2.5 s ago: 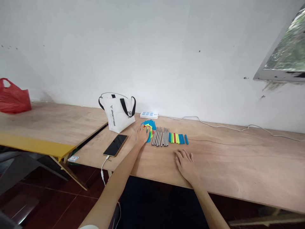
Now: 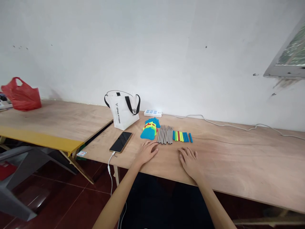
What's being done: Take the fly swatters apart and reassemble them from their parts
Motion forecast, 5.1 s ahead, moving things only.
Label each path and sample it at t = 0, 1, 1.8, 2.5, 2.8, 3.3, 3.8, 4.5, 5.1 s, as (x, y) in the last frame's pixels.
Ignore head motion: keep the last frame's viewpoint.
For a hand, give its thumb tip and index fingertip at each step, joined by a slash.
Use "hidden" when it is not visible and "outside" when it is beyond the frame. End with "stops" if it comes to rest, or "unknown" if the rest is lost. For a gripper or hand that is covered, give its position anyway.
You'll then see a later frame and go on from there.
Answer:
blue swatter handle grip: (174, 135) (174, 143) (172, 151) (172, 150) (172, 150) (172, 151) (172, 151) (173, 151) (180, 153)
green swatter handle grip: (175, 135) (176, 143) (174, 150) (174, 150) (174, 150) (174, 150) (174, 150) (175, 150) (179, 151)
metal swatter rod: (159, 134) (159, 134) (159, 134) (159, 134) (159, 141) (162, 151) (165, 157) (170, 163) (167, 155)
metal swatter rod: (161, 134) (161, 134) (161, 134) (161, 134) (161, 138) (161, 146) (168, 161) (170, 161) (167, 153)
left hand: (158, 149)/(159, 145) (158, 149)/(159, 145) (155, 151)/(160, 142) (157, 152)/(162, 145) (155, 150)/(161, 153) (161, 158)/(165, 160) (160, 160)/(169, 153) (166, 160)/(168, 161) (165, 155)/(170, 152)
right hand: (182, 155)/(178, 151) (177, 155)/(174, 148) (178, 158)/(176, 159) (177, 158)/(175, 157) (177, 159)/(175, 157) (177, 158)/(175, 156) (177, 158)/(175, 156) (177, 158)/(175, 158) (189, 158)/(182, 153)

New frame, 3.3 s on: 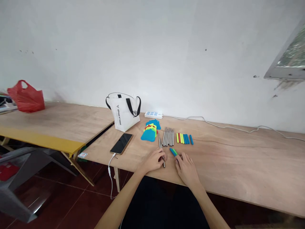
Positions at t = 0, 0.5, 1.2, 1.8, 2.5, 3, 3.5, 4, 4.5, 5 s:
blue swatter handle grip: (173, 153) (173, 153) (173, 153) (181, 156) (183, 155) (186, 154) (188, 154) (184, 156) (177, 159) (175, 160)
green swatter handle grip: (174, 152) (175, 152) (175, 152) (180, 153) (181, 152) (189, 155) (190, 154) (186, 149) (181, 153) (180, 154)
metal swatter rod: (162, 153) (165, 159) (169, 165) (167, 157) (166, 155) (166, 156) (166, 157) (165, 156) (165, 158) (163, 159)
metal swatter rod: (162, 148) (168, 163) (170, 163) (167, 155) (167, 154) (166, 155) (166, 154) (166, 153) (167, 155) (166, 157)
left hand: (161, 160)/(165, 162) (160, 162)/(169, 155) (166, 162)/(168, 163) (165, 157)/(170, 154) (166, 156)/(165, 155) (166, 156)/(165, 155) (167, 158)/(164, 156) (166, 156)/(164, 156) (168, 158)/(167, 158) (169, 160)/(166, 159)
right hand: (177, 160)/(175, 158) (177, 160)/(175, 158) (177, 161)/(175, 161) (189, 160)/(182, 155) (188, 156)/(186, 156) (188, 156)/(187, 150) (190, 156)/(188, 154) (185, 157)/(184, 156) (180, 161)/(176, 159) (176, 161)/(174, 160)

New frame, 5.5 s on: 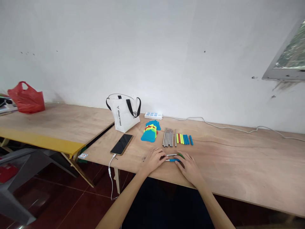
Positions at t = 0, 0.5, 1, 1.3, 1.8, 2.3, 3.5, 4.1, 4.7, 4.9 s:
green swatter handle grip: (181, 155) (182, 153) (185, 155) (187, 154) (179, 158) (182, 160) (176, 162) (174, 160) (175, 157) (174, 156)
left hand: (169, 158)/(166, 158) (170, 159)/(163, 158) (169, 159)/(163, 158) (168, 158)/(165, 157) (167, 157)/(167, 156) (168, 158)/(167, 157) (170, 161)/(170, 159) (170, 161)/(173, 157) (168, 157)/(168, 157) (167, 156)/(167, 156)
right hand: (176, 161)/(174, 157) (178, 159)/(181, 152) (185, 158)/(184, 154) (188, 156)/(186, 156) (182, 159)/(179, 159) (179, 161)/(179, 161) (177, 162)/(174, 161) (177, 163)/(171, 159) (178, 159)/(174, 154) (179, 159)/(176, 156)

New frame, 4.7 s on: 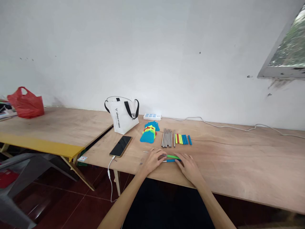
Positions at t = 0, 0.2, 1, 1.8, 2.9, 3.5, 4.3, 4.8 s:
blue swatter handle grip: (171, 161) (171, 161) (173, 159) (175, 157) stops
metal swatter rod: (161, 162) (161, 162) (161, 158) (163, 154) stops
left hand: (167, 157)/(167, 157) (166, 156)/(166, 156) (165, 160)/(169, 159) (162, 155)/(164, 154) stops
right hand: (177, 159)/(173, 154) (178, 159)/(175, 156) (182, 160)/(176, 155) (180, 158)/(179, 158) stops

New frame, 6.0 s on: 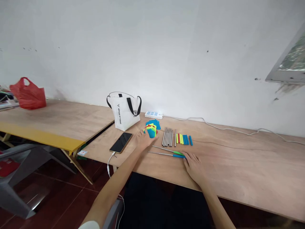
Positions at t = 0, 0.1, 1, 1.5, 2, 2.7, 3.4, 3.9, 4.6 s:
blue swatter handle grip: (179, 156) (179, 156) (179, 156) (179, 156) (186, 155) (209, 168) (219, 165) (218, 170) (206, 172)
metal swatter rod: (162, 154) (162, 154) (162, 154) (162, 154) (165, 151) (179, 147) (182, 154) (186, 162) (178, 163)
blue mesh swatter head: (150, 134) (150, 133) (144, 144) (143, 143) (150, 142) (159, 145) (160, 149) (166, 155) (161, 158)
green mesh swatter head: (152, 130) (151, 130) (148, 145) (147, 145) (145, 145) (140, 145) stops
left hand: (157, 137)/(145, 128) (157, 136)/(145, 128) (145, 151)/(142, 140) (144, 148)/(142, 136) (152, 149)/(153, 133) (158, 156)/(167, 142) (162, 158)/(168, 150) (168, 168)/(171, 156) (163, 169)/(168, 152)
right hand: (185, 159)/(181, 153) (185, 159)/(180, 153) (183, 159)/(180, 158) (176, 161)/(175, 157) (177, 158)/(174, 157) (187, 155)/(182, 148) (188, 158)/(183, 152) (181, 161)/(178, 158) (174, 162)/(171, 159)

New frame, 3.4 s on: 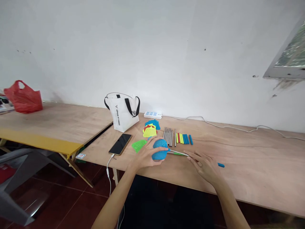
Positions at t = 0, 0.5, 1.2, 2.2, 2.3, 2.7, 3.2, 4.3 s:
blue swatter handle grip: (221, 165) (219, 170) (207, 172) (184, 161) stops
green swatter handle grip: (180, 153) (180, 153) (180, 153) (179, 156) (179, 155) (180, 159) (181, 160) (188, 158)
metal swatter rod: (183, 154) (187, 162) (179, 163) (169, 161) stops
metal swatter rod: (171, 153) (171, 153) (171, 153) (164, 149) (163, 149) (167, 158) (167, 158) (172, 146)
blue mesh swatter head: (160, 150) (166, 155) (160, 159) (147, 161) stops
green mesh swatter head: (140, 146) (140, 146) (140, 146) (143, 145) (143, 145) (139, 138) (143, 137) (148, 139)
left hand: (162, 159)/(168, 151) (169, 168)/(172, 156) (163, 170)/(168, 153) (143, 146)/(136, 139) (142, 147)/(136, 138) (139, 138)/(135, 130) (141, 132)/(136, 127) (148, 134)/(143, 127)
right hand: (188, 158)/(183, 152) (181, 161)/(178, 158) (175, 162)/(171, 160) (179, 158)/(178, 155) (179, 157)/(179, 155) (182, 156)/(180, 158) (179, 158)/(178, 159) (185, 156)/(178, 149)

